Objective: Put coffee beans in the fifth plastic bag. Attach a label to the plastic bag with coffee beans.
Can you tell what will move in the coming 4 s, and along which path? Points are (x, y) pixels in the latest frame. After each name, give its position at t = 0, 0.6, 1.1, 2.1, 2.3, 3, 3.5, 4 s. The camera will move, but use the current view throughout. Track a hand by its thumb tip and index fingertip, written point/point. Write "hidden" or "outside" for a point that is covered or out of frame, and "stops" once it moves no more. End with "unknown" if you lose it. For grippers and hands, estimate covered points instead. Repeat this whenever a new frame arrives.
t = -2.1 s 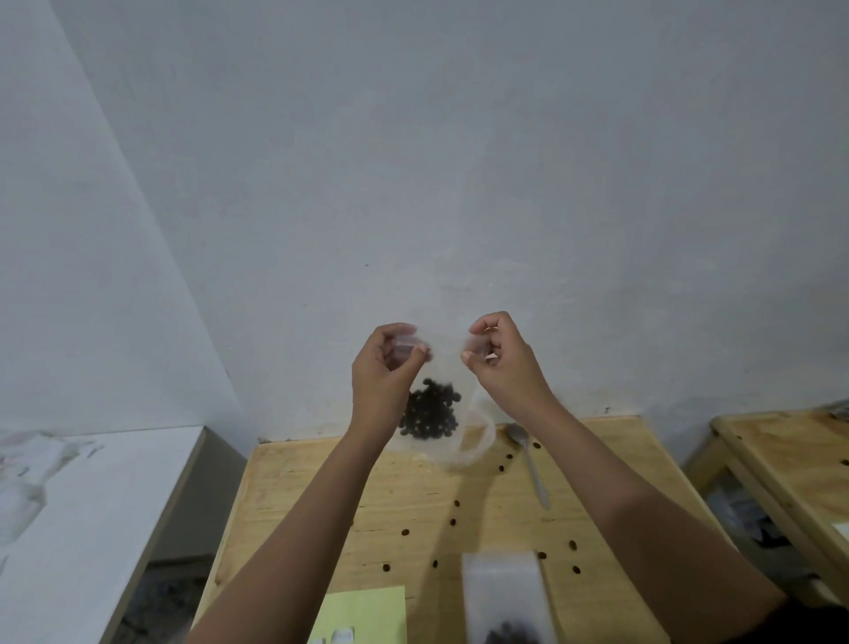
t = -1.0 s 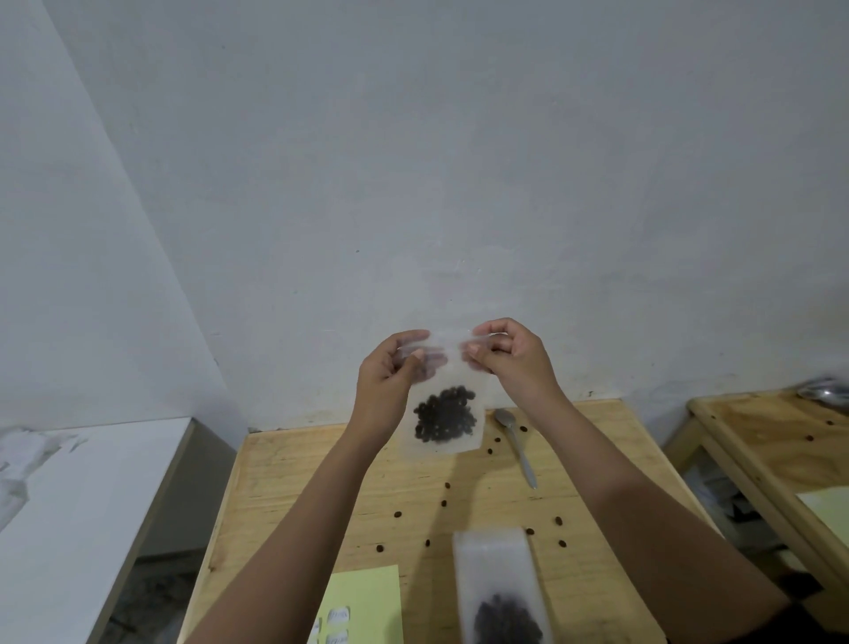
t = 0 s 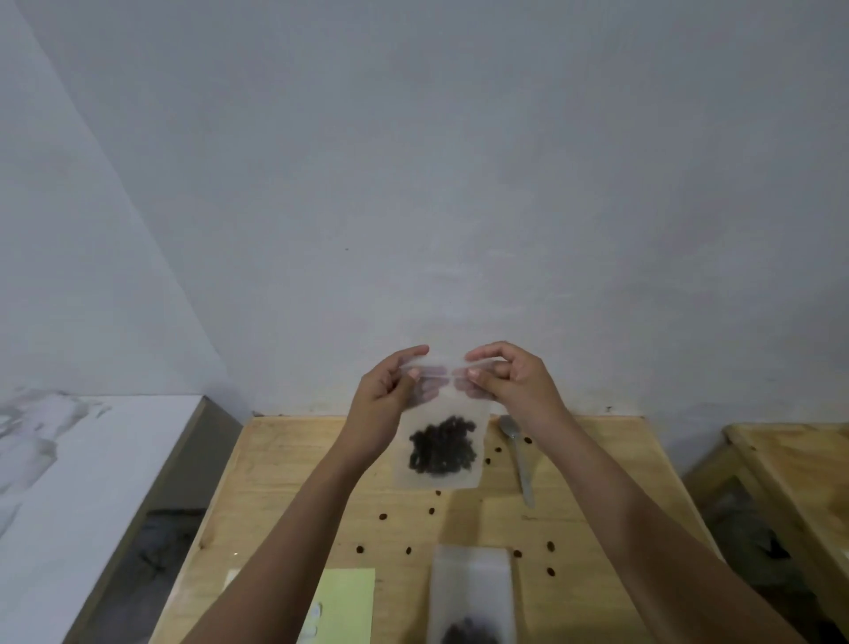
translucent bag of coffee beans: (443, 428) (390, 457) (343, 453) (236, 527) (227, 520) (244, 508) (251, 506) (242, 500)
small white label: (308, 612) (308, 612) (308, 612) (306, 605) (332, 544) (262, 441) (267, 437) (267, 432)
left hand: (414, 371)/(428, 349) (375, 441)/(360, 398) (334, 436)/(327, 399) (244, 512)/(245, 474) (238, 505)/(240, 459) (261, 483)/(263, 421) (262, 482)/(268, 417) (252, 474)/(249, 414)
right hand: (468, 373)/(466, 362) (405, 386)/(406, 376) (354, 411)/(366, 372) (328, 602)/(316, 607) (349, 540)/(345, 545) (273, 433)/(277, 436) (275, 431)/(280, 433) (262, 427)/(315, 403)

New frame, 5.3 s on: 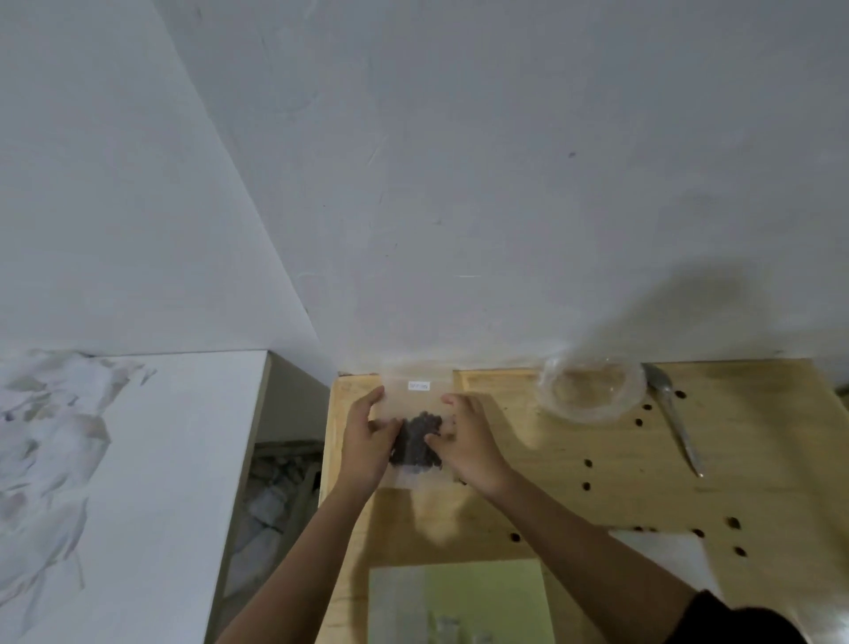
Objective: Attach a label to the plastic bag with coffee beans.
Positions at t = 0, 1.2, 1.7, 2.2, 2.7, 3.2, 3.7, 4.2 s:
translucent bag of coffee beans: (418, 428) (403, 437) stops
translucent bag of coffee beans: (670, 560) (670, 560) (647, 603) (618, 564) (410, 566) (371, 586) (442, 570) (492, 595)
small white label: hidden hidden hidden hidden hidden outside (506, 570) (485, 559)
left hand: (396, 419)/(381, 388) (608, 580)/(590, 527) outside/(650, 587) (614, 590)/(591, 526) (400, 566)/(394, 534) (349, 585)/(335, 554) (429, 582)/(415, 528) (486, 621)/(479, 520)
right hand: (427, 431)/(440, 394) (710, 607)/(719, 581) outside/(735, 616) (695, 612)/(701, 579) (498, 588)/(491, 581) (496, 624)/outside (500, 543)/(503, 542) (482, 519)/(483, 526)

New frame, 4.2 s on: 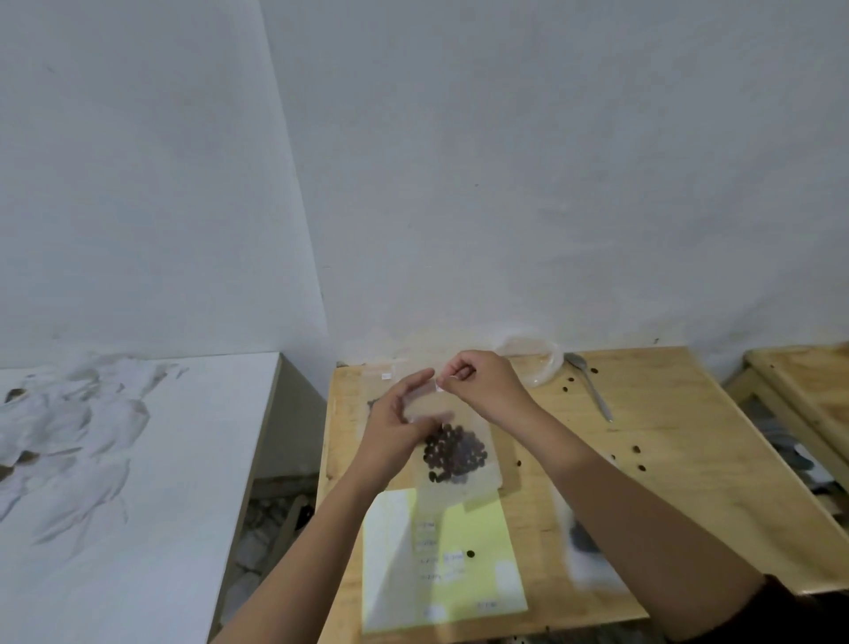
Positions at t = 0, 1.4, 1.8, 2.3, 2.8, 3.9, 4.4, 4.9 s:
translucent bag of coffee beans: (450, 438) (417, 382) (412, 358) (389, 399) (391, 399) (381, 394) stops
translucent bag of coffee beans: (588, 539) (588, 539) (588, 539) (588, 539) (588, 539) (619, 489) (559, 443) (374, 459)
small white label: (440, 386) (415, 348) (416, 328) (392, 376) stops
left hand: (443, 422)/(437, 371) (407, 343)/(405, 335) (403, 349)/(374, 318) (376, 392)/(356, 373) (379, 390)/(369, 374) (590, 508)/(562, 485) (528, 454)/(519, 432) (361, 464)/(350, 438)
right hand: (440, 381)/(441, 384) (422, 340)/(432, 329) (430, 322)/(435, 307) (397, 398)/(407, 374) (419, 392)/(428, 373) (614, 528)/(630, 500) (558, 458)/(559, 438) (447, 515)/(446, 510)

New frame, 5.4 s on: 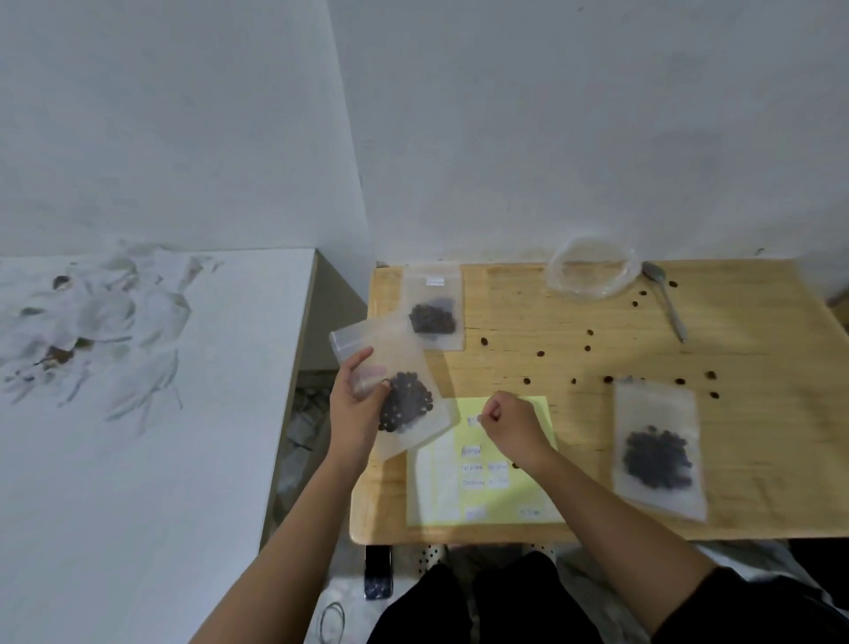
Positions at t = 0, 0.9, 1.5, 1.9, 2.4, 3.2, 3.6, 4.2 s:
translucent bag of coffee beans: (394, 386) (478, 346) (483, 349) (483, 350) (472, 338) (466, 292) (440, 301) (437, 306)
small white label: (475, 420) (472, 295) (472, 299) (469, 298) (465, 287) (466, 250) (440, 268) (436, 276)
left hand: (386, 384)/(374, 352) (459, 346)/(458, 281) (463, 352)/(461, 282) (465, 351)/(459, 282) (461, 337)/(450, 272) (453, 267)/(434, 237) (419, 292)/(405, 265) (428, 284)/(412, 266)
right hand: (489, 416)/(488, 422) (470, 291)/(478, 292) (471, 293)/(482, 296) (464, 295)/(482, 299) (462, 283)/(491, 272) (483, 244)/(484, 231) (453, 292)/(458, 273) (458, 299)/(460, 283)

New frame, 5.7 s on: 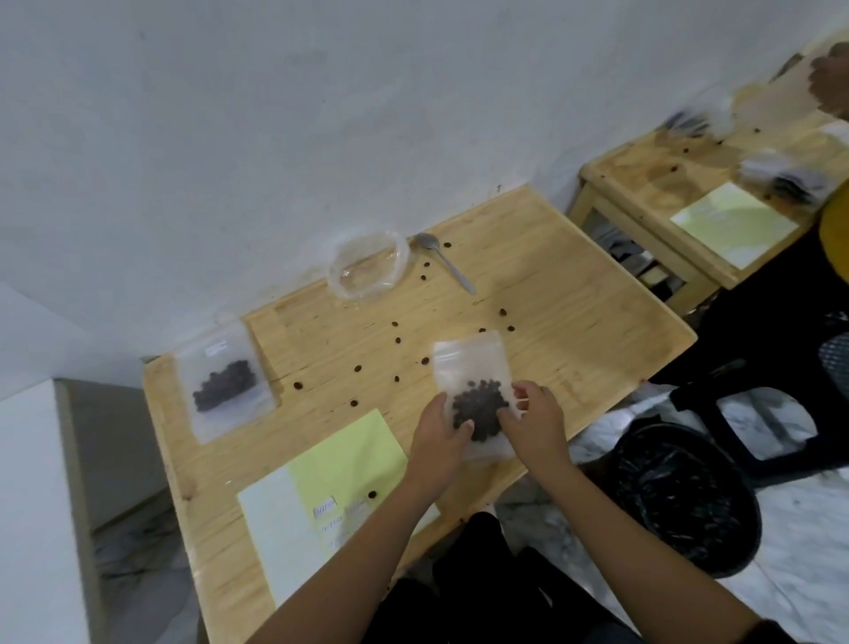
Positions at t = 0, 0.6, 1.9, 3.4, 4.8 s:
translucent bag of coffee beans: (475, 396) (256, 476) (239, 425) (204, 380) (217, 377)
small white label: (324, 507) hidden (190, 373) (160, 331) (214, 344)
left hand: (468, 418)/(451, 392) (240, 469)/(211, 447) (219, 417)/(155, 362) (128, 347)/(104, 324) (372, 348)/(356, 326)
right hand: (502, 405)/(512, 381) (335, 453)/(329, 451) (186, 369)/(192, 370) (190, 358)/(198, 313) (437, 329)/(445, 307)

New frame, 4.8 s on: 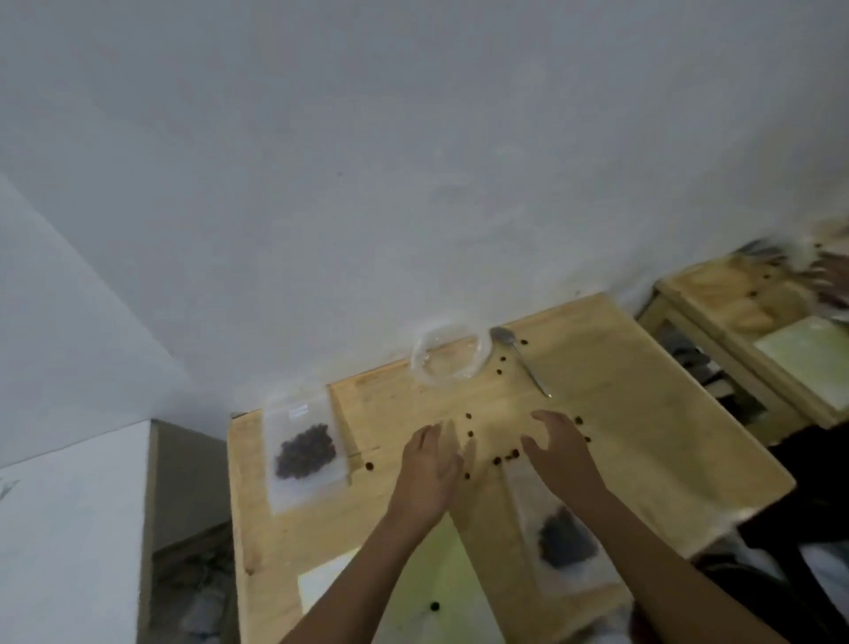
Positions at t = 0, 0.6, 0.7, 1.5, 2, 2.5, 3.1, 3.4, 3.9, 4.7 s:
translucent bag of coffee beans: (561, 531) (596, 527) (602, 534) outside outside outside outside outside outside (272, 496)
small white label: hidden hidden hidden hidden outside (373, 577) (328, 556) (315, 563) (321, 552) (298, 414)
left hand: (459, 446)/(441, 418) (559, 551)/(519, 502) (558, 549)/(526, 506) (291, 565)/(280, 547) (281, 577)/(266, 563) (325, 535)/(313, 504) (366, 507)/(350, 447) (352, 506)/(339, 447) (341, 464)/(339, 438) (304, 445)/(279, 405)
right hand: (523, 436)/(530, 412) (579, 546)/(591, 501) (586, 546)/(593, 509) (419, 584)/(416, 580) (419, 616)/(431, 616) (406, 502)/(417, 497) (354, 462)/(359, 458) (339, 467)/(376, 428) (356, 445)/(371, 415) (340, 431)/(352, 392)

